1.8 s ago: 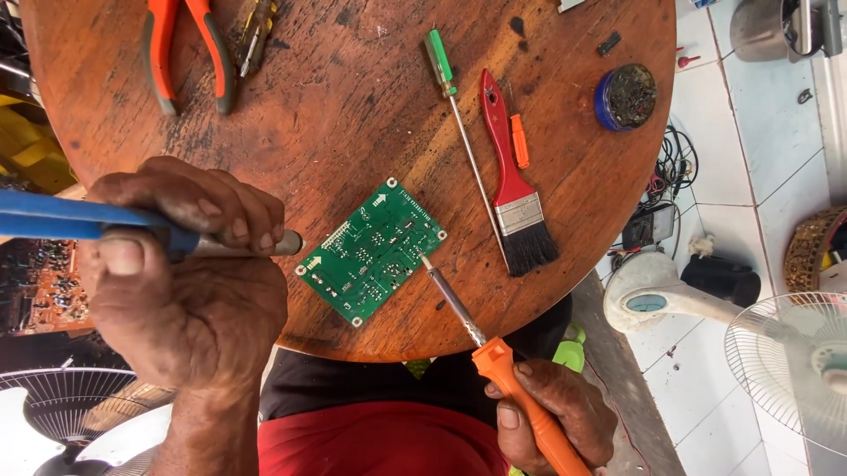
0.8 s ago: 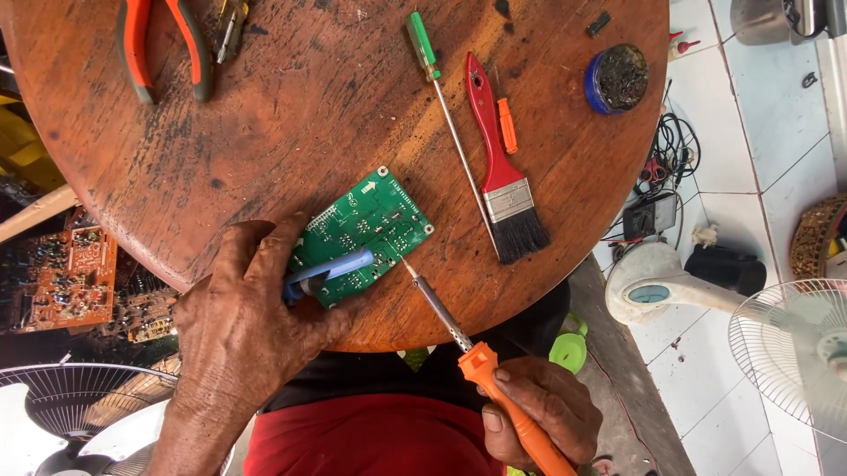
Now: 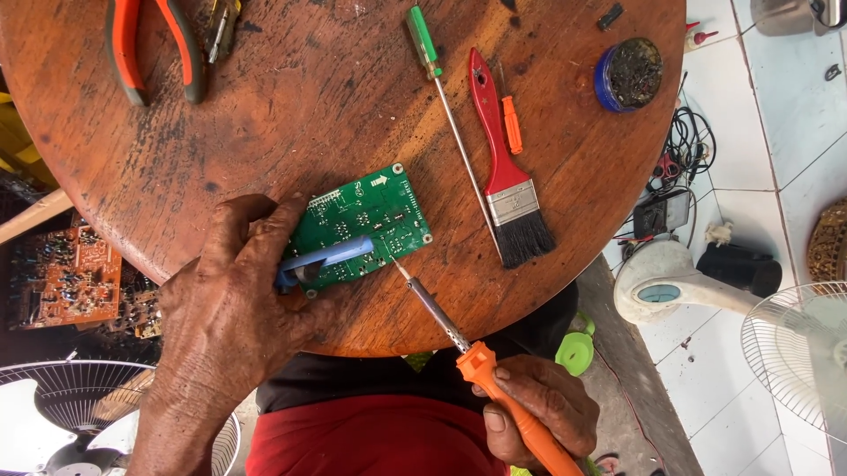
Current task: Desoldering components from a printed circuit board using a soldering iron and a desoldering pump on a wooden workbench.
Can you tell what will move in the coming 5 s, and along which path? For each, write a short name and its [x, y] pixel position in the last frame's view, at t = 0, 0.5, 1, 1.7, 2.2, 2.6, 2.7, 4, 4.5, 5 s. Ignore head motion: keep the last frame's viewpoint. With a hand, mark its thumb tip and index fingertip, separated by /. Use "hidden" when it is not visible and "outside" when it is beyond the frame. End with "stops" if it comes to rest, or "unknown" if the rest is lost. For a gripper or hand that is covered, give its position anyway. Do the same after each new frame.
green printed circuit board: [355, 231] [355, 223] [350, 219] [350, 219] [350, 219] [350, 219] [350, 219] [367, 271] [376, 278] [354, 282]
orange-handled soldering iron: [479, 365] [503, 354] [517, 382] [621, 408] [616, 399] [582, 397] [581, 397] [477, 398] [476, 407] [538, 414]
blue and silver desoldering pump: [310, 266] [282, 274] [204, 411] [453, 402] [381, 235] [314, 78] stops
left hand: [339, 298]/[305, 189] [347, 285]/[279, 185] [235, 272]/[230, 209] [410, 370]/[406, 347] [535, 121]/[604, 111] [277, 185]/[253, 139] [375, 251]/[349, 189] [382, 307]/[336, 217] [390, 317]/[345, 231] [301, 313]/[290, 336]
right hand: [489, 406]/[500, 376] [513, 392]/[529, 364] [515, 423]/[532, 404] [601, 453]/[631, 428] [602, 444]/[623, 417] [559, 441]/[587, 419] [555, 442]/[585, 423] [473, 437]/[485, 411] [469, 444]/[488, 426] [532, 457]/[553, 432]

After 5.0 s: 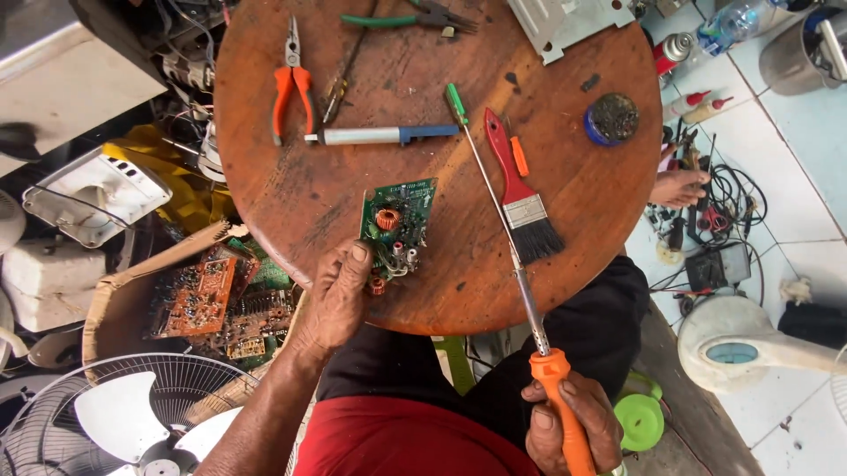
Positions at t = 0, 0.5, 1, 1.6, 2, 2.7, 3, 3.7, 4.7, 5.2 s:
green printed circuit board: [396, 231] [382, 226] [366, 233] [378, 253] [378, 246] [395, 239] [395, 240] [401, 245] [401, 235] [396, 231]
orange-handled soldering iron: [551, 369] [554, 373] [550, 375] [545, 377] [546, 377] [507, 377] [485, 367] [491, 361] [492, 370] [506, 363]
left hand: [359, 248]/[350, 280] [371, 246]/[382, 209] [347, 246]/[348, 240] [346, 257]/[355, 255] [353, 243]/[358, 251] [401, 254]/[386, 231] [403, 255]/[388, 239] [403, 279]/[401, 237] [386, 263]/[385, 198] [386, 247]/[383, 220]
right hand: [547, 408]/[565, 386] [550, 413]/[568, 390] [547, 412]/[565, 392] [543, 415]/[559, 393] [542, 414]/[560, 395] [505, 416]/[521, 387] [484, 407]/[500, 376] [489, 396]/[503, 370] [491, 404]/[504, 380] [506, 400]/[523, 374]

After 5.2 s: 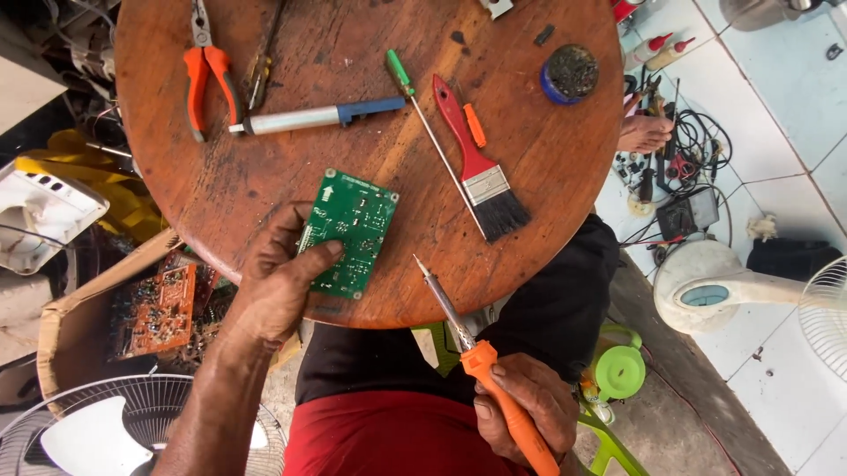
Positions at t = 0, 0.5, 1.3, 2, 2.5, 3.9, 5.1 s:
green printed circuit board: [347, 234] [369, 251] [357, 239] [362, 239] [362, 240] [368, 255] [369, 248]
orange-handled soldering iron: [479, 360] [482, 369] [459, 342] [457, 336] [453, 339] [496, 332] [481, 343]
left hand: [340, 251]/[332, 223] [346, 260]/[348, 238] [340, 243]/[344, 221] [346, 247]/[351, 221] [345, 249]/[347, 231] [350, 263]/[357, 242] [351, 254]/[359, 231]
right hand: [482, 399]/[497, 369] [488, 421]/[499, 386] [460, 381]/[474, 351] [461, 372]/[471, 345] [456, 375]/[466, 348] [512, 362]/[512, 337] [490, 378]/[498, 352]

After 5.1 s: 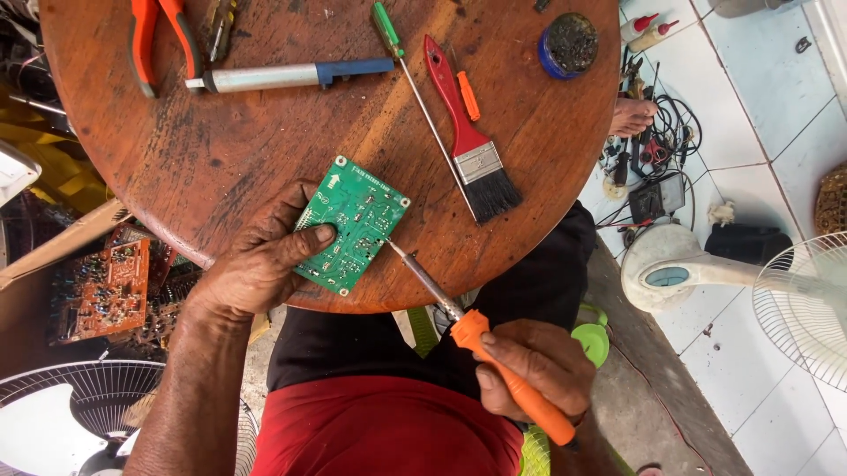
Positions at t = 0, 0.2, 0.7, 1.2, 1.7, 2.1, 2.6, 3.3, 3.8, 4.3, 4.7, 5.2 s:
green printed circuit board: [349, 226] [344, 222] [345, 221] [343, 216] [341, 210] [340, 210] [344, 213] stops
orange-handled soldering iron: [471, 331] [459, 328] [454, 325] [441, 322] [435, 316] [452, 315] [452, 315] [463, 311] [483, 298] [492, 296] [484, 306] [476, 307]
left hand: [330, 234]/[338, 207] [327, 228]/[334, 206] [328, 228]/[333, 203] [325, 222]/[330, 200] [323, 219]/[328, 192] [323, 217]/[330, 189] [326, 220]/[328, 201] [327, 224]/[329, 202] [329, 230]/[333, 209] stops
right hand: [480, 366]/[489, 340] [466, 362]/[474, 335] [458, 359]/[467, 334] [443, 353]/[448, 332] [434, 347]/[446, 326] [462, 349]/[471, 327] [462, 348]/[468, 324] [471, 344]/[478, 321] [501, 325]/[503, 299] [512, 320]/[509, 296] [500, 336]/[501, 309] [492, 339]/[499, 315]

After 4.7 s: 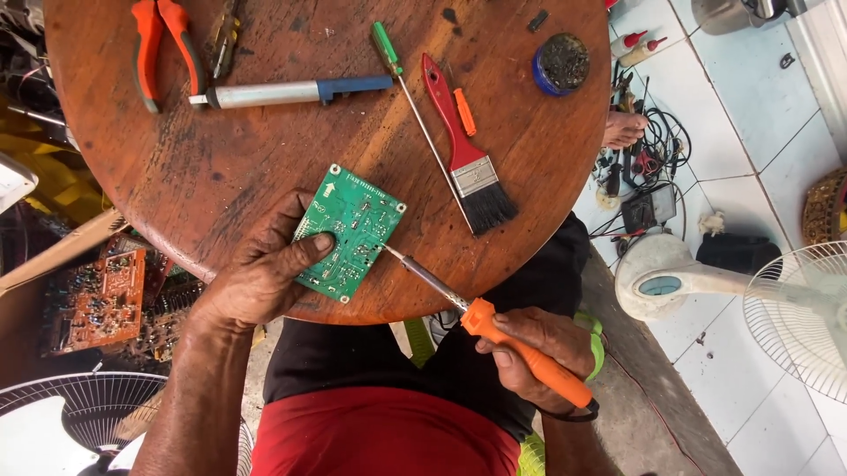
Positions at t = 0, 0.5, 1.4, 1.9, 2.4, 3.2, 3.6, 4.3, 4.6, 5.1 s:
orange-handled soldering iron: [480, 319] [473, 319] [443, 326] [438, 318] [454, 322] [486, 296] [477, 307] [467, 304] [470, 306] [448, 317]
left hand: [329, 242]/[332, 218] [327, 240]/[330, 223] [326, 233]/[331, 209] [322, 229]/[328, 198] [323, 231]/[329, 199] [328, 240]/[325, 219] [328, 240]/[332, 219] stops
right hand: [496, 348]/[497, 321] [488, 351]/[495, 327] [445, 355]/[451, 337] [438, 347]/[447, 330] [456, 356]/[467, 333] [507, 321]/[505, 298] [495, 337]/[494, 310] [486, 333]/[484, 306] [490, 335]/[486, 311] [454, 345]/[462, 323]

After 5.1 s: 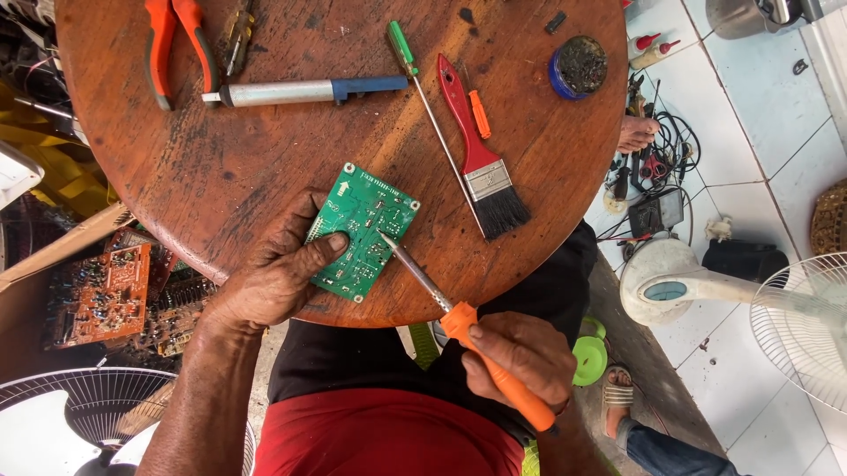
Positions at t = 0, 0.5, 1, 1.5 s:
orange-handled soldering iron: [461, 323] [443, 323] stops
left hand: [343, 242]/[346, 220] [341, 235]/[349, 206] [339, 233]/[349, 201] [342, 232]/[357, 197]
right hand: [466, 351]/[475, 330] [439, 354]/[448, 336] [443, 350]/[458, 326] [447, 354]/[457, 333]

